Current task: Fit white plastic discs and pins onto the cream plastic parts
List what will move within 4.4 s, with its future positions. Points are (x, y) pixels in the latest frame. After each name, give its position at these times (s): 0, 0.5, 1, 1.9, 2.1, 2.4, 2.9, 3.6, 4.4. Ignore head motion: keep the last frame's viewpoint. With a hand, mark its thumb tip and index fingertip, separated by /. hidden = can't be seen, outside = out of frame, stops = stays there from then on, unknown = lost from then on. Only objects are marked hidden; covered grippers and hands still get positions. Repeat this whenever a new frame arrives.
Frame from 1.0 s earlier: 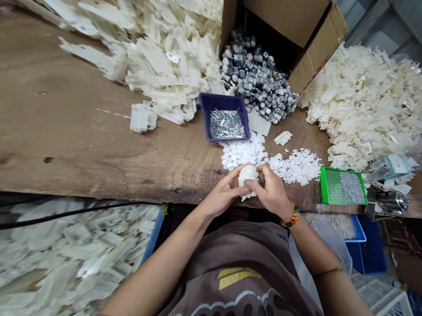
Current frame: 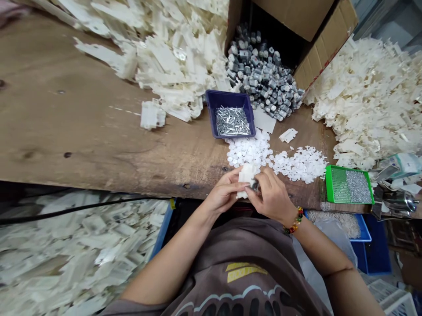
cream plastic gearbox assembly: (248, 178) (236, 176) (231, 179) (135, 244) hidden hidden hidden hidden hidden
cream plastic base part: (153, 115) (153, 115) (153, 115) (145, 106) (142, 101) (153, 152) (156, 131) (139, 129) (176, 166)
bunch of long cream plastic parts: hidden hidden hidden hidden hidden hidden (174, 53) (149, 95) (158, 112)
left hand: (251, 184)/(253, 171) (234, 174)/(242, 169) (232, 174)/(242, 168) (133, 246)/(141, 229) (111, 256)/(100, 242) (147, 146)/(172, 140) (151, 118)/(164, 117) (126, 117)/(137, 109) (121, 118)/(126, 107)
right hand: (246, 187)/(250, 185) (258, 162)/(255, 165) (244, 157)/(249, 168) (147, 122)/(147, 119) (143, 115)/(140, 115) (160, 170)/(152, 165) (168, 5)/(195, 18) (154, 65)/(166, 65) (205, 95)/(196, 91)

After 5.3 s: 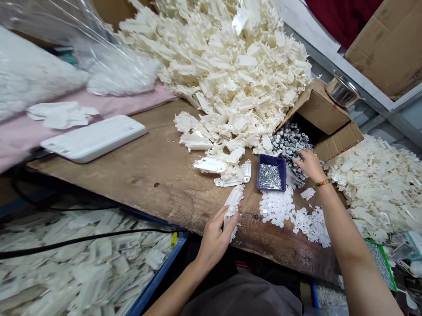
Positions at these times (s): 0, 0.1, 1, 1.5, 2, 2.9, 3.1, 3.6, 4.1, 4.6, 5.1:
cream plastic base part: (231, 221) (234, 219) (233, 219) (234, 217) (247, 221) (271, 237) stops
left hand: (238, 213)/(243, 206) (241, 213)/(245, 206) (239, 213)/(242, 205) (239, 213)/(242, 211) (255, 215)/(255, 211) (280, 233)/(276, 227) (281, 235)/(276, 229) (281, 237)/(274, 230) (280, 233)/(275, 225) stops
right hand: (293, 161)/(293, 155) (283, 146)/(281, 143) (289, 158)/(287, 157) (263, 137)/(261, 136) (290, 160)/(288, 159) unknown

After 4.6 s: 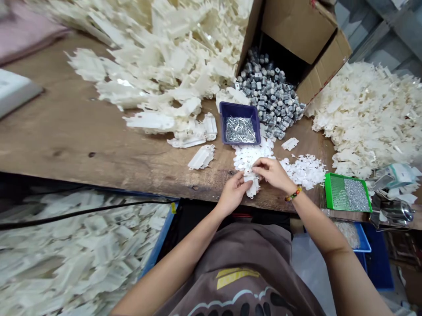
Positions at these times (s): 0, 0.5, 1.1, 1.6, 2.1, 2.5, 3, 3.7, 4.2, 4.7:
cream plastic base part: (251, 184) (250, 185) (251, 185) (250, 186) (244, 190) (232, 191) (231, 192) (250, 195) stops
left hand: (256, 181)/(254, 173) (255, 183)/(253, 175) (255, 183)/(254, 175) (255, 184)/(254, 176) (249, 187)/(248, 179) (238, 189)/(235, 179) (238, 189)/(235, 179) (255, 196)/(253, 183) stops
right hand: (252, 167)/(254, 169) (256, 171)/(257, 175) (257, 173)/(258, 177) (258, 176)/(260, 182) (256, 172)/(255, 182) (240, 170)/(240, 171) (234, 182)/(235, 184) (263, 177)/(262, 179) (256, 187)/(256, 187) (257, 185)/(255, 184)

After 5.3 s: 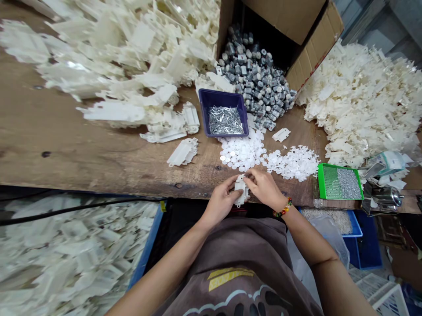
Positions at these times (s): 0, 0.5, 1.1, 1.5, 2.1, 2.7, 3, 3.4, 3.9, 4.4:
cream plastic base part: (241, 190) (241, 188) (241, 188) (240, 188) (243, 189) (258, 185) (258, 185) (256, 182) (260, 179) hidden
small grey motor: hidden hidden hidden hidden hidden hidden hidden hidden (259, 120) (262, 147)
left hand: (245, 190)/(245, 175) (244, 189)/(244, 175) (244, 189)/(244, 175) (244, 189)/(244, 175) (249, 189)/(247, 176) (266, 186)/(262, 174) (264, 185)/(262, 173) (261, 183)/(263, 171) (265, 179)/(264, 170) unknown
right hand: (244, 178)/(242, 178) (249, 178)/(247, 179) (245, 179)/(244, 179) (247, 178)/(246, 179) (267, 173)/(265, 173) (260, 173)/(260, 177) (259, 174)/(258, 178) (258, 174)/(255, 178) (259, 125)/(258, 126) (260, 144)/(261, 144)

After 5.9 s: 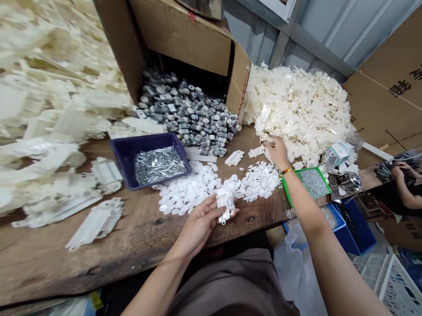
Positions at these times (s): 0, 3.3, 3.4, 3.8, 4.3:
cream plastic base part: (226, 204) (222, 200) (222, 200) (213, 205) (202, 210)
small grey motor: (231, 202) (226, 198) (226, 199) (219, 202) (209, 206)
left hand: (230, 206)/(229, 196) (223, 200)/(226, 190) (224, 201)/(227, 191) (216, 208)/(220, 192) (205, 211)/(207, 194)

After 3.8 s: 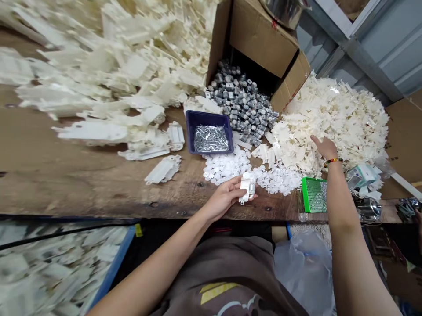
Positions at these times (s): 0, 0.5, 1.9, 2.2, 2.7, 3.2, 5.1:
cream plastic base part: (247, 188) (238, 189) (242, 192) (244, 191) (237, 186) (240, 195) hidden
small grey motor: (252, 187) (243, 188) hidden hidden hidden hidden hidden
small cream plastic cover: hidden (270, 149) (245, 187) (245, 187) (238, 182) (242, 191) hidden
left hand: (250, 191)/(253, 179) (242, 190)/(242, 178) (246, 194)/(242, 177) (247, 196)/(246, 179) (241, 191)/(241, 176) (242, 205)/(246, 184) (57, 290)/(65, 274)
right hand: (310, 137)/(320, 139) (273, 145)/(275, 149) (239, 195)/(245, 186) (241, 197)/(246, 187) (245, 198)/(242, 185) (242, 194)/(244, 194) (150, 189)/(154, 189)

